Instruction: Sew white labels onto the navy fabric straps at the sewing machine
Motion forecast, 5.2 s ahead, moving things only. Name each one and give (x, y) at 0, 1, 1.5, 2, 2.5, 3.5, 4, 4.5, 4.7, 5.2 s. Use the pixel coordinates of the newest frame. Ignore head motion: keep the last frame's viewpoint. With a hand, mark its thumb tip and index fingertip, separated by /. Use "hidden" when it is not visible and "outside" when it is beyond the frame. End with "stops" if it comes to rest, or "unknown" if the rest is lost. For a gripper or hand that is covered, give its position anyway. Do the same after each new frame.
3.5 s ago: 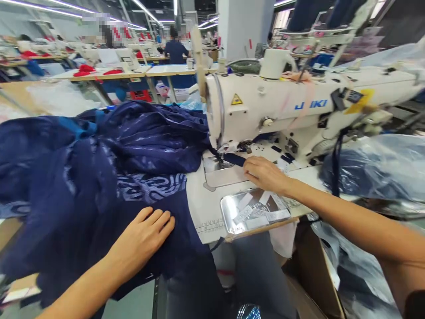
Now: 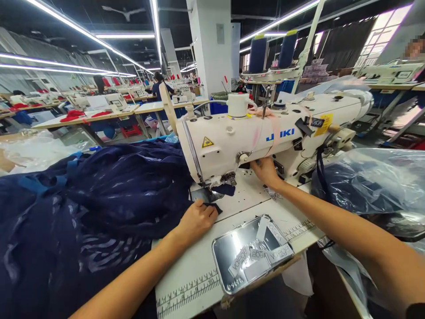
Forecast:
navy garment piece with strap: (149, 230) (149, 235) (151, 235) (156, 233) (156, 234) (151, 230) (157, 224) stops
left hand: (212, 212)/(212, 216) (207, 215)/(207, 220) (207, 214)/(208, 214) (211, 213)/(212, 212) (211, 214)/(211, 219) (208, 220)/(211, 223) (210, 214)/(212, 221) (211, 211)/(213, 219) (211, 211)/(213, 216) (219, 213)/(215, 213)
right hand: (250, 161)/(247, 162) (236, 208)/(237, 205) (218, 203)/(220, 208) (217, 203)/(220, 209) (222, 215)/(214, 215) (226, 203)/(216, 204) (225, 200)/(214, 198) (225, 199)/(214, 196) (226, 197)/(214, 195) (224, 194)/(213, 192)

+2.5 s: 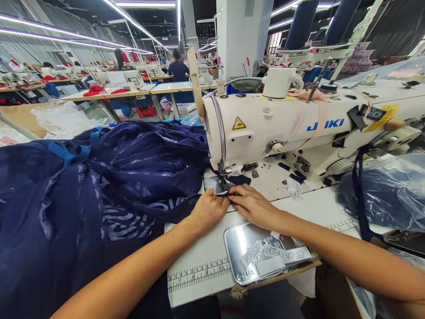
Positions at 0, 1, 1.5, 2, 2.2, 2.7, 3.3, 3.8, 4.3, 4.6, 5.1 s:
navy garment piece with strap: (169, 213) (163, 208) (169, 204) (170, 203) (170, 201) (169, 201) (165, 191) (169, 192) (160, 194) (159, 192) (163, 191)
left hand: (224, 201)/(222, 206) (220, 207)/(223, 210) (223, 202)/(224, 208) (224, 199)/(224, 206) (223, 198)/(225, 203) (233, 202)/(228, 201) (215, 191)/(220, 185) (224, 195)/(223, 197) (208, 200)/(212, 195) (209, 200)/(212, 194) (218, 201)/(227, 194)
right hand: (235, 204)/(226, 203) (240, 193)/(229, 192) (239, 190)/(227, 186) (239, 188)/(227, 184) (239, 187)/(227, 183) (238, 183)/(227, 180) (232, 195)/(225, 191) (233, 193)/(227, 194) (235, 195)/(229, 196) (236, 195)/(228, 194) (235, 195)/(227, 192)

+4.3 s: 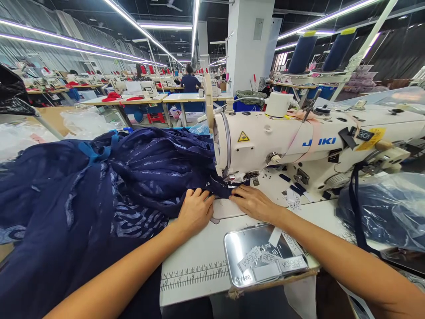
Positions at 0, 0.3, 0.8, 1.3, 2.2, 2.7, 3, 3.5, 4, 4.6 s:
bundle of navy fabric with blue tie: (80, 195) (80, 195) (80, 195) (80, 195) (80, 195) (80, 195) (80, 195) (80, 195) (74, 202) (57, 206)
navy garment piece with strap: (169, 193) (169, 192) (173, 191) (172, 190) (174, 184) (172, 183) (173, 181) (172, 181) (176, 183) (176, 183)
left hand: (211, 203)/(215, 199) (212, 203)/(215, 198) (221, 205)/(230, 199) (219, 201)/(227, 193) (219, 188)/(220, 185) (219, 188)/(220, 185) (220, 186)/(222, 183) (220, 184)/(219, 183) (174, 212)/(181, 209) (77, 232)/(114, 215)
right hand: (237, 201)/(231, 201) (238, 200)/(230, 199) (237, 200)/(230, 198) (231, 204)/(229, 193) (237, 202)/(240, 196) (239, 202)/(238, 199) (236, 203)/(237, 200) (235, 199)/(235, 196) (244, 195)/(241, 190) (217, 222)/(210, 219)

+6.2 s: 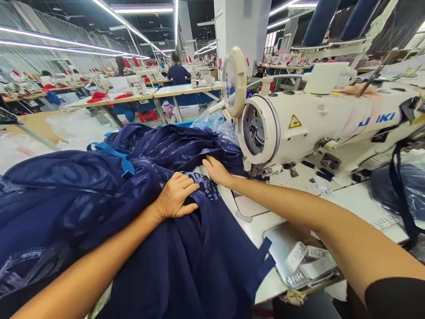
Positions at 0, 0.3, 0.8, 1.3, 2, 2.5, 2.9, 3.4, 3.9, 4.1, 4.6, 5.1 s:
bundle of navy fabric with blue tie: (93, 204) (99, 213) (124, 208) (99, 216) stops
navy garment piece with strap: (206, 253) (216, 269) (222, 260) (222, 260) (218, 267) (212, 258) (211, 265) (234, 262) (213, 206) (216, 207) stops
white label: hidden hidden hidden (289, 265) (319, 246) (310, 236) (296, 228) (306, 204) (306, 200) (281, 207) (271, 201) (271, 201)
left hand: (199, 204)/(199, 191) (210, 236)/(208, 217) (209, 203)/(208, 198) (204, 248)/(215, 238) (203, 214)/(190, 219) (176, 218)/(181, 214) (179, 237)/(187, 225) (253, 248)/(266, 253) (270, 191)/(265, 195) (280, 194)/(271, 198) (284, 196)/(274, 201) (285, 198)/(273, 198)
right hand: (203, 160)/(200, 155) (225, 189)/(219, 183) (305, 252)/(304, 254) (304, 265)/(307, 274) (311, 230)/(314, 236) (304, 222)/(305, 227) (304, 218)/(302, 221) (318, 197)/(314, 199) (314, 192)/(313, 195) (289, 197)/(287, 197) (273, 191)/(275, 191) (276, 193)/(277, 195)

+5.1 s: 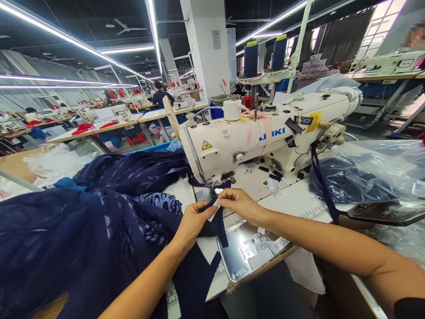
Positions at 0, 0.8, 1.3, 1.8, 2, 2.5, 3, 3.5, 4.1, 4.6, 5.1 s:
navy garment piece with strap: (169, 224) (166, 204) (167, 208) (165, 208) (164, 210) (167, 211) (167, 211) (166, 212) (170, 210) stops
left hand: (221, 207)/(219, 207) (222, 201)/(221, 209) (216, 207)/(215, 214) (214, 208)/(214, 215) (214, 208)/(214, 214) (216, 209)/(218, 206) (216, 208)/(215, 214) (210, 220)/(212, 222) (215, 209)/(219, 211) (216, 205)/(219, 207) (215, 202)/(219, 202)
right hand: (216, 203)/(219, 204) (233, 168)/(230, 169) (242, 188)/(239, 185) (240, 193)/(243, 199) (230, 194)/(232, 197) (222, 200)/(228, 204) (224, 206)/(220, 208) (227, 205)/(219, 207) (228, 198)/(217, 198) (229, 197)/(217, 195) (226, 193)/(216, 194)

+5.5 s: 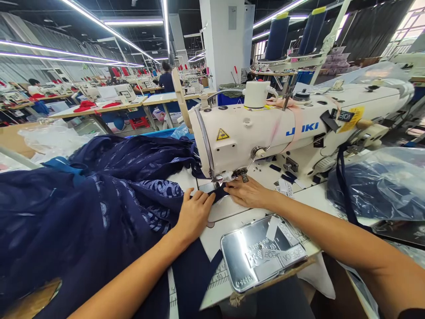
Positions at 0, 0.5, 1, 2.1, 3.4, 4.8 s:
navy garment piece with strap: (163, 202) (160, 196) (164, 199) (162, 199) (158, 185) (158, 183)
left hand: (208, 203)/(216, 195) (205, 200)/(212, 196) (220, 200)/(219, 202) (208, 202)/(220, 197) (208, 192)/(213, 186) (209, 187)/(211, 184)
right hand: (231, 196)/(224, 192) (227, 200)/(219, 198) (229, 199)/(222, 201) (225, 204)/(221, 195) (240, 198)/(233, 197) (232, 196)/(228, 198)

